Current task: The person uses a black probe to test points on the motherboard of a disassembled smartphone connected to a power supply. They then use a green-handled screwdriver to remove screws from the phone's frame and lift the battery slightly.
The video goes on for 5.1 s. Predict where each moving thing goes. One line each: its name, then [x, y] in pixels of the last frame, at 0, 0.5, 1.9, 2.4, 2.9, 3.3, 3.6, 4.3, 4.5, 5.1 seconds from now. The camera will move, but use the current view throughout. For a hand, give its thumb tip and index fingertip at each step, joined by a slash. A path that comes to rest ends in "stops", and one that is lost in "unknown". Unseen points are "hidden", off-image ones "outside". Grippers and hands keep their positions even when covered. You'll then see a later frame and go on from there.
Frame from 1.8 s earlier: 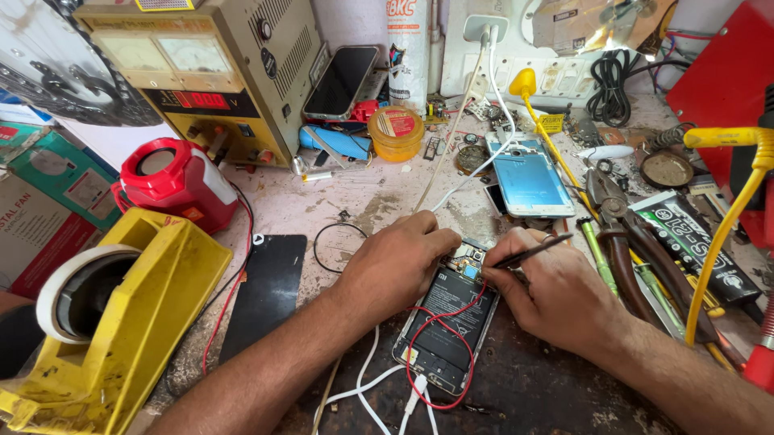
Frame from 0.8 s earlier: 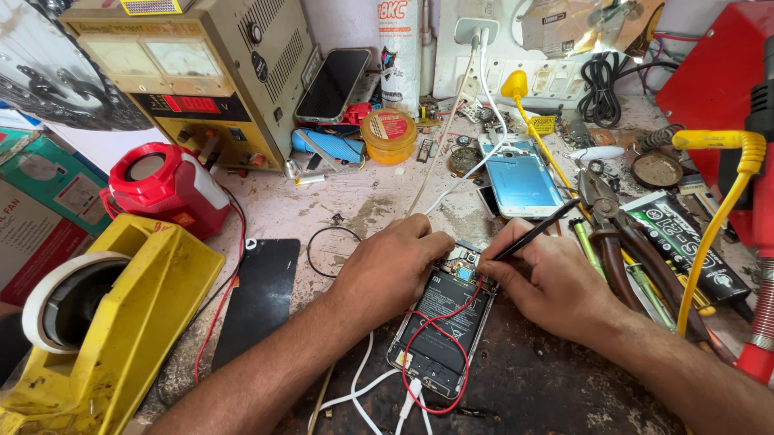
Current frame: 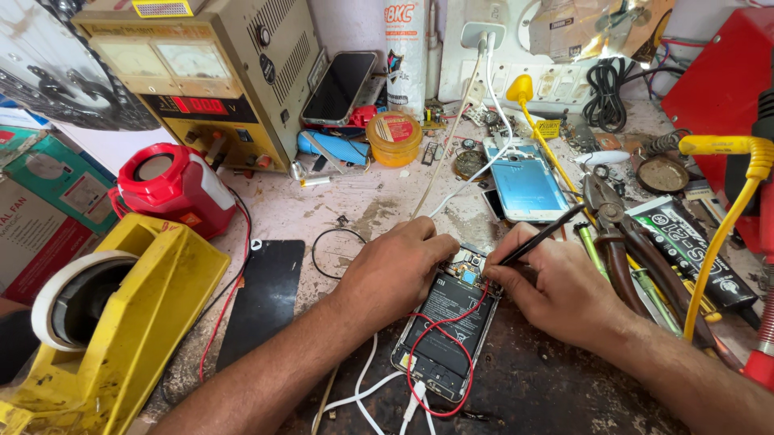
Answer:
black probe-like tweezers: [537, 239] [535, 241] [541, 235] [538, 239] [537, 239] [541, 233] [552, 225] [546, 230] stops

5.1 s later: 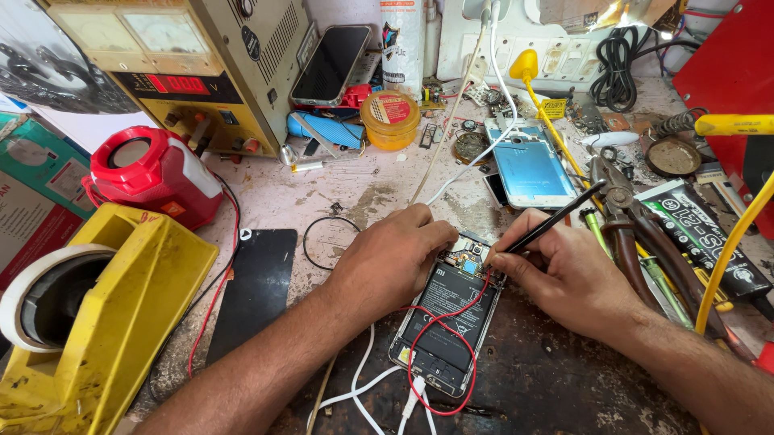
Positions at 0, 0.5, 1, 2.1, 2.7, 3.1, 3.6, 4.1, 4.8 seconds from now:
black probe-like tweezers: [550, 222] [549, 223] [549, 223] [531, 251] [535, 242] [537, 239] [543, 239] [548, 231] [548, 231]
left hand: [434, 256]/[450, 238] [434, 257]/[450, 239] [433, 257]/[449, 240] [430, 259]/[446, 246] [433, 264]/[445, 248] [433, 263]/[447, 246] [442, 232]/[448, 225] [453, 244]/[454, 221] [451, 247]/[428, 180]

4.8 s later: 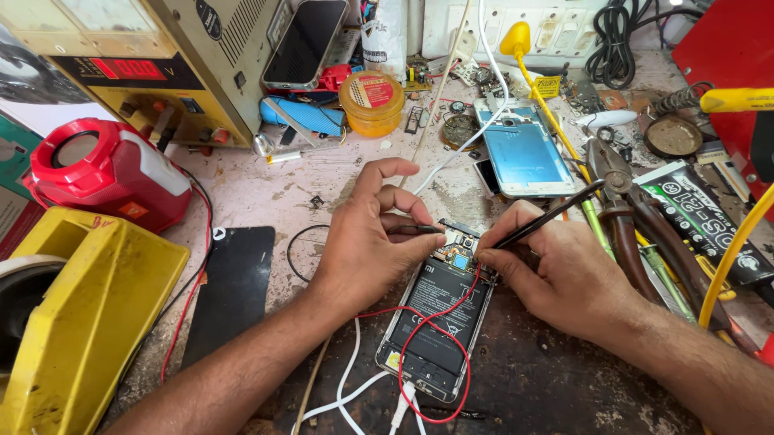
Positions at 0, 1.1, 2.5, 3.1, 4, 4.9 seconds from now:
left hand: [438, 240]/[412, 168] [437, 229]/[432, 215] [441, 239]/[447, 208] [446, 242]/[456, 217] [444, 242]/[443, 168] [442, 244]/[431, 160]

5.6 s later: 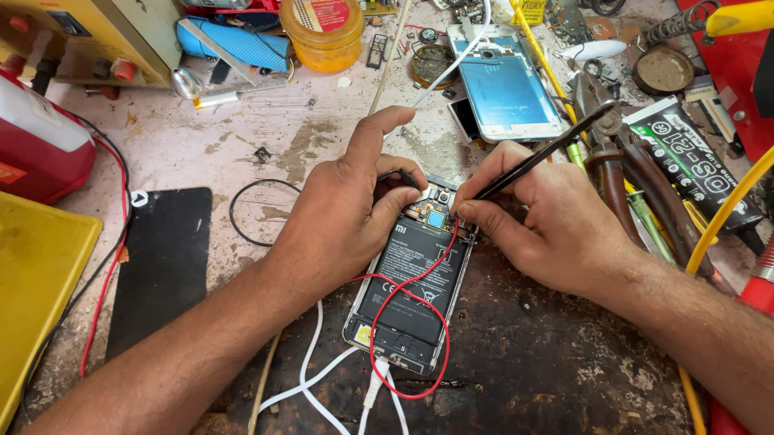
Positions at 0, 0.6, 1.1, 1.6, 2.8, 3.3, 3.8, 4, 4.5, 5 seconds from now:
black probe-like tweezers: [538, 157] [534, 162] [530, 163] [525, 162] [532, 160] [526, 177] [534, 173] [535, 169] stops
left hand: [409, 194]/[404, 112] [408, 197]/[403, 119] [407, 194]/[404, 117] [409, 190]/[403, 116] [409, 192]/[405, 119] [408, 193]/[405, 117] [410, 194]/[405, 118] [408, 194]/[405, 119] [413, 194]/[413, 137] [400, 180]/[396, 137]

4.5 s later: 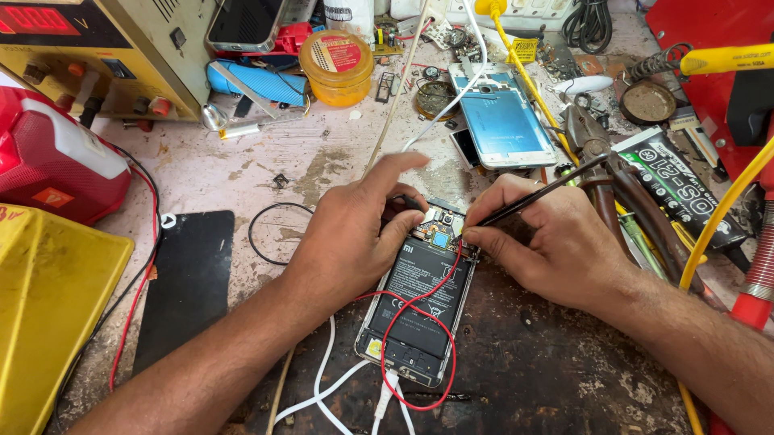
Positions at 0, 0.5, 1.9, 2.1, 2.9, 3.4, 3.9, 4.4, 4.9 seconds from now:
left hand: [419, 218]/[420, 164] [408, 204]/[404, 164] [410, 215]/[404, 147] [410, 213]/[404, 149] [411, 214]/[405, 149] [410, 213]/[407, 149] [411, 214]/[405, 149] [409, 214]/[405, 149] [413, 212]/[414, 155]

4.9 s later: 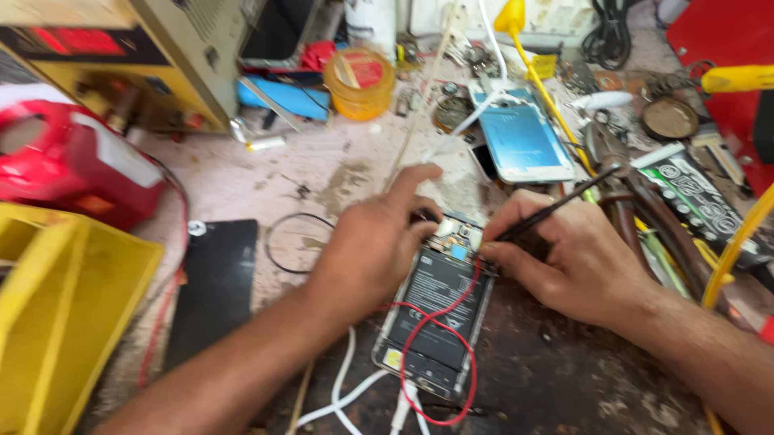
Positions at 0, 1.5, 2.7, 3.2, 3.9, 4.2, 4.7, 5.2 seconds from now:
opened smartphone with exposed battery: [437, 307] [437, 307] [437, 307] [429, 322] [459, 336] [450, 324] [459, 352] [455, 348]
black probe-like tweezers: [553, 208] [567, 200] hidden [561, 262] stops
red test lead wire: [428, 317] [436, 326] [454, 412] stops
black test lead with probe tip: [267, 240] [269, 242] [324, 302] stops
white charging cable: [405, 401] [405, 401] [405, 401] [383, 404] [380, 373] [378, 359] [385, 374] [380, 365]
left hand: [435, 224]/[436, 169] [434, 223]/[442, 191] [323, 261]/[325, 256] outside/[361, 384] [355, 403]/[369, 367] [368, 386]/[365, 355] [350, 401]/[366, 357] [378, 391]/[371, 355]
right hand: [488, 254]/[495, 237] [500, 243]/[504, 234] [533, 229]/[539, 161] [489, 391]/[442, 254] [489, 414]/[445, 289] [476, 401]/[448, 283] [500, 419]/[454, 299] [494, 416]/[458, 300]

